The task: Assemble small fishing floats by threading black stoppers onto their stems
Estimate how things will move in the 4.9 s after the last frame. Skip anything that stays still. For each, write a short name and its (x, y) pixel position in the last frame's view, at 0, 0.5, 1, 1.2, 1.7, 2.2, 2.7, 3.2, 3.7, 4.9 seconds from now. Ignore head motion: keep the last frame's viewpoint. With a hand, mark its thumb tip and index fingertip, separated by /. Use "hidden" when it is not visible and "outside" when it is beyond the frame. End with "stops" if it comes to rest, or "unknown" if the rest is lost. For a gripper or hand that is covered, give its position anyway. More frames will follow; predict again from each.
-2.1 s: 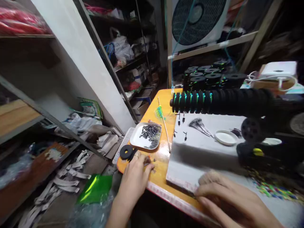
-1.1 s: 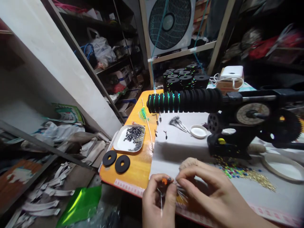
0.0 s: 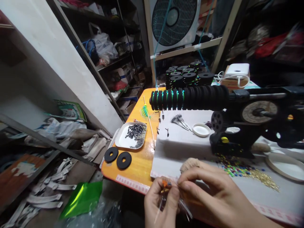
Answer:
small orange-tipped tool: (164, 184) (160, 184) (161, 190) (131, 193) hidden hidden hidden (150, 170) (153, 177) (153, 188)
bunch of thin wire stems with stoppers: (181, 203) (177, 205) (171, 199) (161, 188) (141, 167) stops
left hand: (177, 184)/(176, 192) (172, 185)/(172, 197) (171, 185)/(171, 196) (139, 179)/(143, 184) (135, 138)/(137, 136) (145, 138)/(144, 135) (145, 135)/(143, 132) (169, 174)/(163, 166) (169, 180)/(169, 181) (174, 186)/(170, 192)
right hand: (184, 179)/(182, 190) (182, 173)/(185, 188) (186, 190)/(179, 195) (193, 184)/(185, 188) (184, 181)/(186, 189) (187, 179)/(186, 189) (185, 177)/(186, 187) (187, 177)/(185, 187) (188, 182)/(190, 195) (189, 182)/(191, 193)

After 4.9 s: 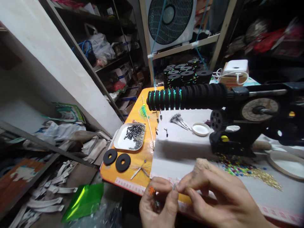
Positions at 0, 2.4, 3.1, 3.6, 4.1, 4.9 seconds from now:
small orange-tipped tool: (152, 191) (145, 192) (122, 173) (133, 186) (146, 200) (146, 196)
bunch of thin wire stems with stoppers: (141, 168) (141, 168) (141, 168) (138, 175) (163, 204) (169, 210)
left hand: (174, 189)/(170, 195) (146, 199)/(153, 200) (128, 171)/(131, 172) (138, 178)/(140, 179) (163, 199)/(159, 208) (162, 197)/(164, 200)
right hand: (189, 185)/(190, 197) (161, 193)/(160, 205) (170, 182)/(165, 188) (173, 183)/(169, 191) (171, 194)/(167, 201) (176, 196)/(171, 207)

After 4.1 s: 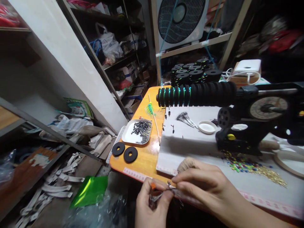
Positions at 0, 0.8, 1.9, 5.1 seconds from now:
small orange-tipped tool: (153, 187) (154, 182) (150, 184) (167, 181)
bunch of thin wire stems with stoppers: (170, 190) (176, 194) (172, 200) (146, 163)
left hand: (170, 186)/(165, 195) (169, 182)/(170, 188) (164, 183)/(164, 191) (170, 183)/(176, 192)
right hand: (178, 180)/(174, 187) (182, 182)/(178, 191) (181, 180)/(178, 187) (184, 183)/(178, 193)

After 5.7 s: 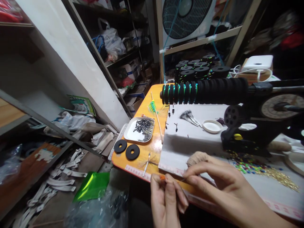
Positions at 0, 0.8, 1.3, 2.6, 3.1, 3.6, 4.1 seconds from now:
small orange-tipped tool: (162, 179) (125, 174) hidden hidden hidden hidden hidden
bunch of thin wire stems with stoppers: (148, 162) (148, 162) (148, 159) (183, 195) (204, 217) (185, 200) (180, 196)
left hand: (168, 181)/(172, 192) (138, 172)/(138, 178) (149, 163)/(148, 158) (152, 161)/(158, 148) (198, 202)/(197, 196) (178, 180)/(176, 186) (180, 184)/(177, 194)
right hand: (188, 174)/(184, 183) (195, 178)/(191, 181) (187, 180)/(185, 189) (188, 175)/(186, 181) (194, 192)/(188, 195) (194, 200)/(187, 204) (186, 179)/(182, 186)

